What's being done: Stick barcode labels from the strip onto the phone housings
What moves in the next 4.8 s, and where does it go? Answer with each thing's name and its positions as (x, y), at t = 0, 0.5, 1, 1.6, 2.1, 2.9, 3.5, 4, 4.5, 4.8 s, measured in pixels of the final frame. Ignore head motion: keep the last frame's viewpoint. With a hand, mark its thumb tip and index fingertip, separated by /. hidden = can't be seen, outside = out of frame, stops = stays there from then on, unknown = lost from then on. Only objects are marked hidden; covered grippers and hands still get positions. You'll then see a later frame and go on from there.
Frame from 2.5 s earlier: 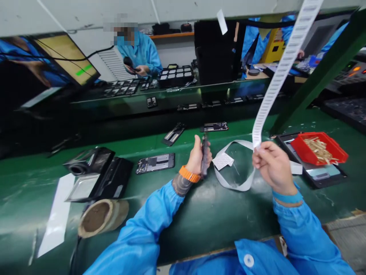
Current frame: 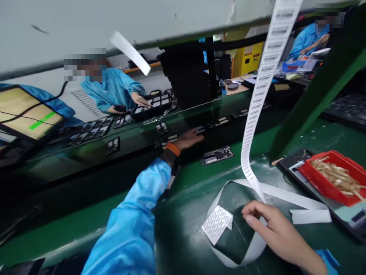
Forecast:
black phone housing: (217, 156) (232, 166) (229, 224) (227, 237) (215, 222) (230, 238) (245, 218) outside (197, 233) (185, 233)
small white label: hidden hidden hidden hidden hidden hidden (350, 171) (260, 239) (237, 272) outside
left hand: (201, 132)/(198, 129) (235, 182)/(223, 160) (231, 204)/(228, 197) (220, 206)/(231, 196) (188, 190)/(221, 197) (211, 193)/(239, 199) (235, 175)/(269, 191) (195, 212)/(256, 228) (190, 200)/(202, 214) (190, 201)/(195, 213)
right hand: (246, 213)/(244, 221) (244, 200)/(246, 182) (238, 209)/(237, 215) (239, 225)/(235, 225) (237, 266)/outside (231, 255)/(235, 268) (348, 171)/(341, 163) (273, 238)/(263, 249) (242, 267)/(247, 262) outside

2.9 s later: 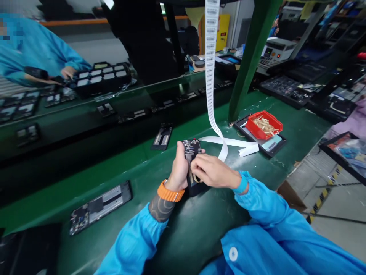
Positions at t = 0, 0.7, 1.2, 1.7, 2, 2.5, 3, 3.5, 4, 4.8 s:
black phone housing: (194, 166) (202, 150) (189, 177) (170, 174) (160, 173) (155, 173) (156, 174) (137, 153) (175, 174) (179, 176)
small white sticker sheet: (189, 167) (189, 167) (189, 167) (189, 167) (189, 167) (189, 167) (189, 167) (190, 167) (199, 161) (199, 164)
small white label: hidden (261, 118) (208, 150) (195, 172) (165, 201) (166, 200) (164, 205) hidden hidden hidden
left hand: (178, 141)/(201, 147) (192, 119)/(218, 133) (162, 141)/(205, 145) (161, 153)/(172, 159) (161, 151)/(166, 155) (152, 149)/(158, 158) (154, 150)/(160, 158) (95, 147)/(131, 137) (178, 173)/(192, 159) (184, 183)/(198, 162)
right hand: (193, 170)/(196, 175) (260, 117)/(259, 114) (215, 150)/(207, 151) (197, 167)/(202, 166) (161, 200)/(172, 196) (166, 197)/(172, 199) (164, 200)/(177, 201) (193, 164)/(190, 159) (195, 158)/(199, 152) (197, 158)/(202, 158)

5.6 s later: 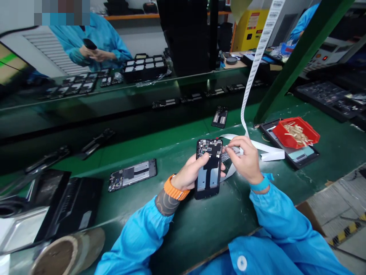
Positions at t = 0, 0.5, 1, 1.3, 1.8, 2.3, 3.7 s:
black phone housing: (208, 168) (209, 170) (202, 167) (203, 171) (206, 169) (206, 173) (200, 154)
left hand: (208, 154)/(222, 152) (205, 144)/(221, 153) (207, 144)/(216, 154) (195, 140)/(223, 156) (184, 138)/(220, 139) (210, 144)/(222, 156) (200, 149)/(194, 135)
right hand: (229, 147)/(228, 149) (224, 147)/(222, 152) (224, 150)/(224, 152) (225, 153)/(225, 154) (223, 147)/(224, 153) (205, 167)/(215, 173) (210, 166)/(211, 168)

